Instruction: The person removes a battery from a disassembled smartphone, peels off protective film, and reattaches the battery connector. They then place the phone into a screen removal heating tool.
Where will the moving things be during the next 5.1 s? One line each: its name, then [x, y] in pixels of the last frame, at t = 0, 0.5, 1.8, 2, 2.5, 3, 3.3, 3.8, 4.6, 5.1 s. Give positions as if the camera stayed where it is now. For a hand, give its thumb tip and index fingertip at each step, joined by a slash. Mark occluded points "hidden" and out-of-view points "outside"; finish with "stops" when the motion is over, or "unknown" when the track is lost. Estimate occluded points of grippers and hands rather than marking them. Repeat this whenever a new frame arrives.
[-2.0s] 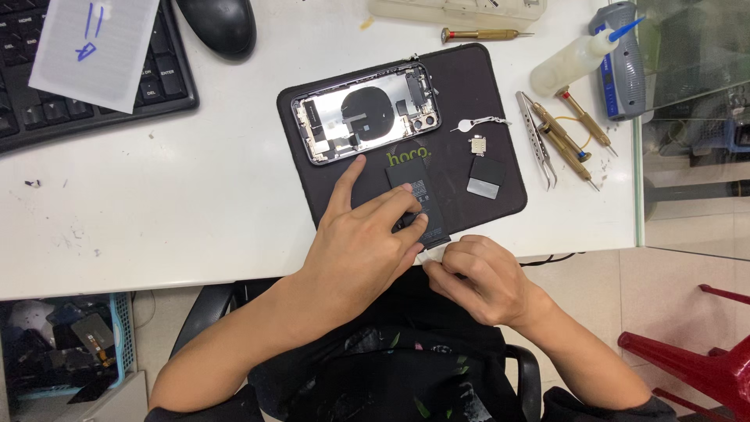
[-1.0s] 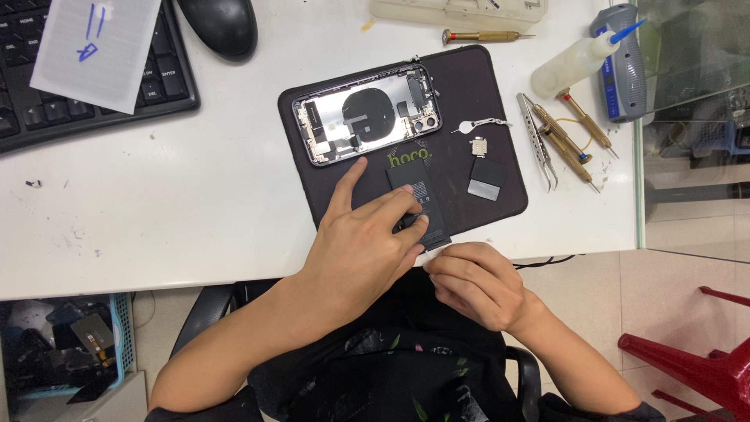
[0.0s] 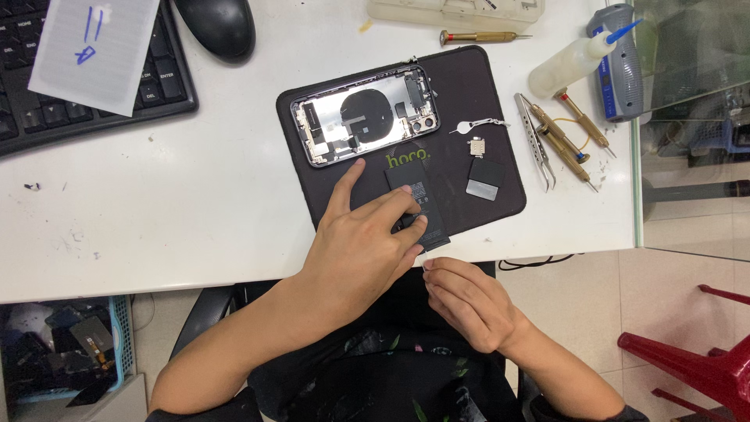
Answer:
black phone battery: [420, 206] [421, 207] [426, 213] [429, 213] [437, 220] [437, 271] [423, 282] [422, 296] [422, 312] [428, 294]
left hand: [420, 256]/[421, 230] [419, 256]/[423, 229] [410, 273]/[440, 220] [414, 230]/[445, 212] [427, 244]/[427, 220] [437, 286]/[435, 266] [434, 302]/[431, 279] [431, 315]/[424, 295] [437, 313]/[429, 300] [442, 301]/[431, 284]
right hand: [423, 286]/[433, 278] [429, 284]/[441, 284] [519, 232]/[515, 219] [527, 230]/[534, 222] [532, 224]/[540, 212] [491, 270]/[482, 240] [460, 276]/[453, 267] [458, 287]/[452, 278] [468, 288]/[479, 278] [462, 279]/[474, 271]

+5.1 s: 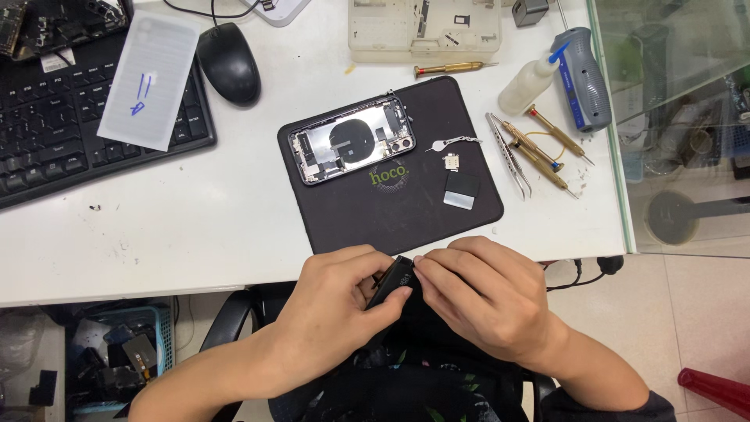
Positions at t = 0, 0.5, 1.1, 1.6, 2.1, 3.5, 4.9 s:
black phone battery: [390, 287] [401, 287] [400, 286] [400, 287] [399, 286] [414, 267] [390, 238]
left hand: [407, 294]/[398, 280] [421, 293]/[414, 274] [420, 287]/[412, 267] [419, 289]/[411, 267] [419, 288]/[410, 266] [418, 274]/[405, 254] [390, 248]/[403, 217]
right hand: [419, 269]/[424, 258] [423, 261]/[430, 253] [419, 260]/[430, 252] [422, 262]/[428, 253] [421, 259]/[430, 250] [421, 261]/[429, 250] [477, 215]/[478, 205]

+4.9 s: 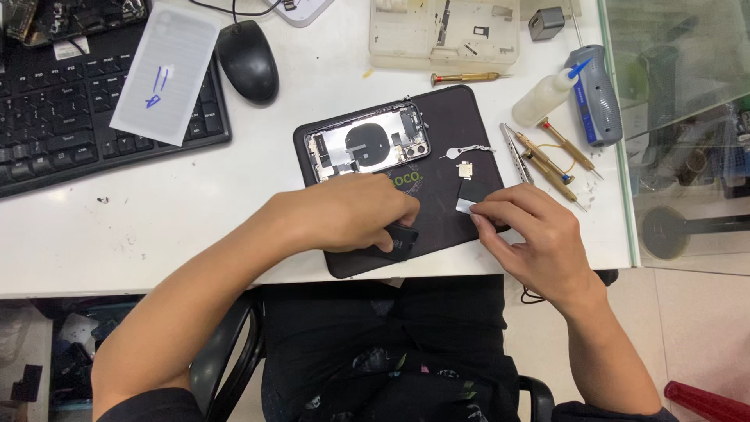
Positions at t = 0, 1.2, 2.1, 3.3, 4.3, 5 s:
black phone battery: [389, 239] [365, 236] [357, 232] [359, 234] [354, 232] [355, 229]
left hand: [390, 249]/[402, 219] [383, 263]/[385, 229] [386, 270]/[393, 249] [386, 262]/[392, 246] [378, 260]/[387, 243] [380, 258]/[386, 242]
right hand: [475, 218]/[477, 208] [407, 250]/[402, 236] [408, 248]/[400, 236] [410, 249]/[403, 237] [419, 240]/[415, 230] [409, 242]/[409, 229]

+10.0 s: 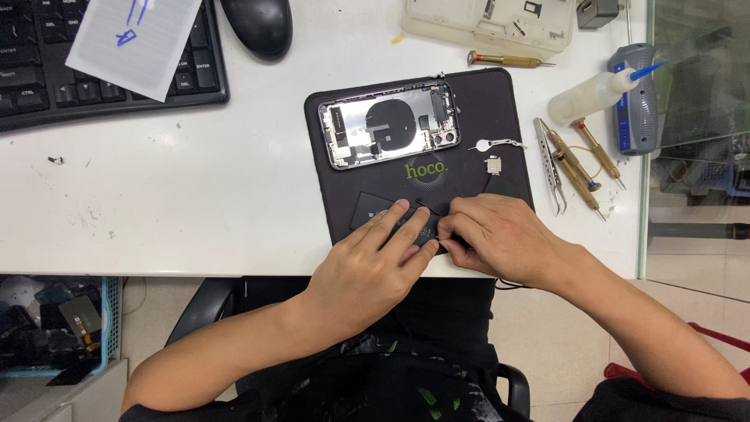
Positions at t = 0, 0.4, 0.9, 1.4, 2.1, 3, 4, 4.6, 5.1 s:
black phone battery: [395, 220] [394, 220] [396, 219] [395, 221] [395, 220] [399, 228] [427, 229] stops
left hand: [422, 254]/[427, 239] [421, 255]/[426, 239] [422, 255]/[430, 239] [424, 255]/[427, 239] [422, 257]/[426, 239] [400, 252]/[427, 225] [550, 355]/[553, 334] [504, 314]/[505, 322] [507, 317]/[526, 311]
right hand: [444, 243]/[448, 233] [445, 244]/[449, 232] [449, 251]/[453, 230] [444, 245]/[444, 231] [443, 246]/[448, 235] [498, 229]/[503, 222] [586, 346]/[534, 338] [610, 352]/[542, 350] [557, 302]/[541, 304]

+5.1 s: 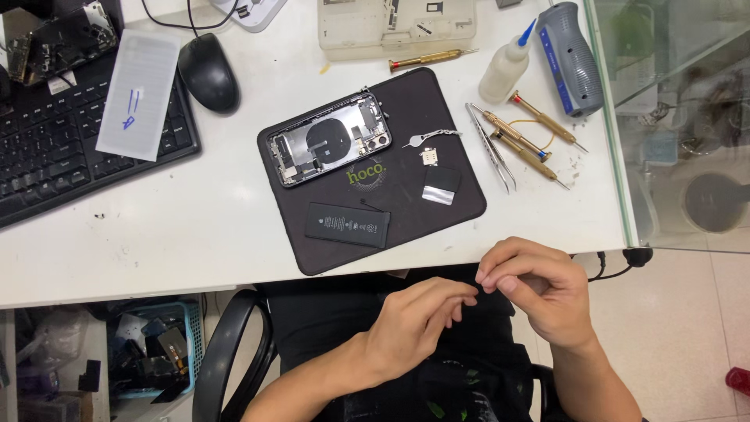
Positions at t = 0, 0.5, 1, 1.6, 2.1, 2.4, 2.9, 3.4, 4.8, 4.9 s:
black phone battery: [347, 225] [347, 225] [347, 225] [356, 224] [354, 238] [360, 238] [362, 239] [361, 233] [336, 218] [337, 219]
left hand: [455, 299]/[471, 290] [461, 304]/[464, 315] [467, 310]/[468, 333] [378, 265]/[383, 201] [384, 270]/[376, 223] [387, 267]/[371, 218] [390, 267]/[373, 225] [387, 257]/[370, 218] [368, 244]/[374, 222] [369, 243]/[374, 222]
right hand: [499, 278]/[489, 282] [475, 282]/[472, 277] [465, 317]/[467, 306] [507, 197]/[515, 197] [440, 227]/[439, 215] [407, 238]/[404, 223] [406, 238]/[403, 227] [401, 239]/[398, 226] [388, 216]/[385, 203] [387, 217]/[385, 204]

